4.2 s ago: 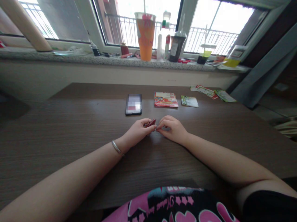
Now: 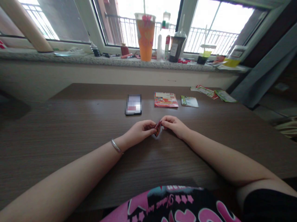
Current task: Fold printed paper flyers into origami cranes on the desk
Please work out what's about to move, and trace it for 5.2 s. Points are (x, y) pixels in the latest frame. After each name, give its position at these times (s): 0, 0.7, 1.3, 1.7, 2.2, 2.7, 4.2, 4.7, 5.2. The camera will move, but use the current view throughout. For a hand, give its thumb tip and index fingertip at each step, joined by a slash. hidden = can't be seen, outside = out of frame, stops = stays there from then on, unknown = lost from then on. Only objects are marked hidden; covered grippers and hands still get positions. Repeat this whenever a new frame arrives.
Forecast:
colorful origami crane: (158, 128) (157, 127) (156, 123) (156, 123) (155, 124) (155, 120) (156, 124) stops
left hand: (157, 131)/(158, 130) (156, 128)/(153, 123) (155, 125)/(155, 125) (156, 126)/(155, 125) (153, 123)/(153, 126) (152, 119)/(151, 121) (156, 125)/(153, 126) stops

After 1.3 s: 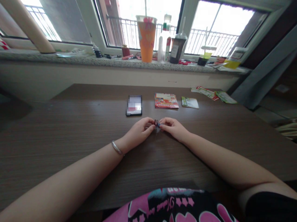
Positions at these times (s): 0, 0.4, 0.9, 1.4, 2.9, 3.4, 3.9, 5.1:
left hand: (155, 127)/(156, 126) (156, 127)/(155, 126) (154, 124)/(154, 127) (152, 120)/(151, 122) (156, 126)/(154, 127) stops
right hand: (159, 127)/(161, 128) (158, 128)/(159, 128) (159, 127)/(161, 129) (161, 122)/(164, 123) (159, 125)/(159, 126) stops

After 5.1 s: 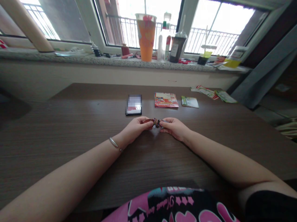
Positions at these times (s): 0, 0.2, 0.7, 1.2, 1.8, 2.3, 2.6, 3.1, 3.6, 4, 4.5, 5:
colorful origami crane: (157, 123) (156, 123) (157, 123) (157, 121) (157, 122) (157, 121) (156, 121) (157, 118) (156, 115) (158, 115) (157, 121) (156, 124)
left hand: (155, 123)/(153, 125) (156, 123)/(153, 126) (155, 123)/(154, 125) (154, 121)/(155, 123) (154, 122)/(156, 123) (153, 122)/(156, 122) (153, 120)/(154, 121) (151, 116)/(149, 121) (145, 111)/(141, 121) (153, 120)/(152, 125) (153, 121)/(150, 122) (152, 123)/(153, 123)
right hand: (158, 123)/(159, 124) (156, 125)/(159, 126) (159, 123)/(161, 124) (161, 122)/(163, 122) (162, 123)/(159, 122) (163, 122)/(160, 121) (159, 120)/(157, 120) (161, 115)/(160, 119) (167, 110)/(171, 118) (165, 115)/(167, 114) (160, 119)/(162, 120) (159, 123)/(159, 123)

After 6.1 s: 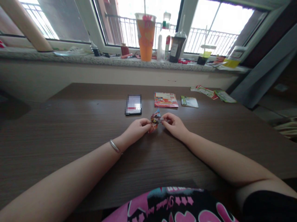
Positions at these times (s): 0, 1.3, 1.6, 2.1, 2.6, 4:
colorful origami crane: (156, 120) (158, 122) (159, 121) (158, 116) (160, 115) (157, 104)
left hand: (154, 125)/(152, 131) (156, 124)/(154, 127) (156, 124)/(155, 127) (151, 117)/(150, 121) (151, 116)/(147, 124) (150, 127)/(150, 125)
right hand: (161, 122)/(161, 121) (159, 118)/(159, 121) (162, 117)/(161, 119) (166, 113)/(162, 115) (168, 110)/(168, 115) (161, 104)/(161, 106)

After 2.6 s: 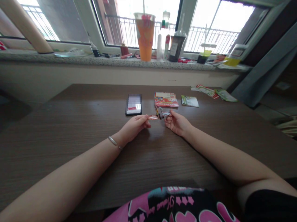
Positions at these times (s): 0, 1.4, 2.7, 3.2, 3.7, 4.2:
colorful origami crane: (160, 115) (157, 104) (148, 97) stops
left hand: (151, 116)/(147, 124) (150, 127)/(150, 125) stops
right hand: (169, 110)/(168, 115) (161, 104)/(162, 106) (161, 98)/(161, 97) (163, 104)/(164, 101) (167, 103)/(167, 104) (165, 106)/(168, 106)

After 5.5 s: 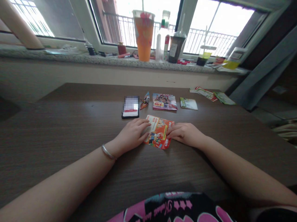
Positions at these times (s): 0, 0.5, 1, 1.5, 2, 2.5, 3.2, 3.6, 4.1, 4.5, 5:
red and blue printed flyer: (159, 132) (161, 138) (164, 143) (163, 144) (162, 143) (162, 143) (160, 146) (160, 146) (158, 143) (156, 140) (157, 139)
left hand: (149, 133)/(151, 126) (150, 135)/(153, 127) (152, 136)/(156, 133) (151, 135)/(156, 130) (154, 135)/(157, 130) (155, 137)/(158, 129) (156, 139)/(151, 131) (157, 139)/(152, 134) (155, 134)/(154, 131) (154, 129)/(154, 126) (157, 131)/(158, 130)
right hand: (170, 137)/(167, 140) (175, 139)/(174, 143) (179, 141)/(177, 143) (170, 137)/(166, 135) (168, 133)/(163, 131) (167, 131)/(163, 129) (166, 133)/(163, 133) (166, 132)/(163, 133) (165, 131)/(164, 130) (163, 135)/(162, 132) (165, 133)/(165, 134)

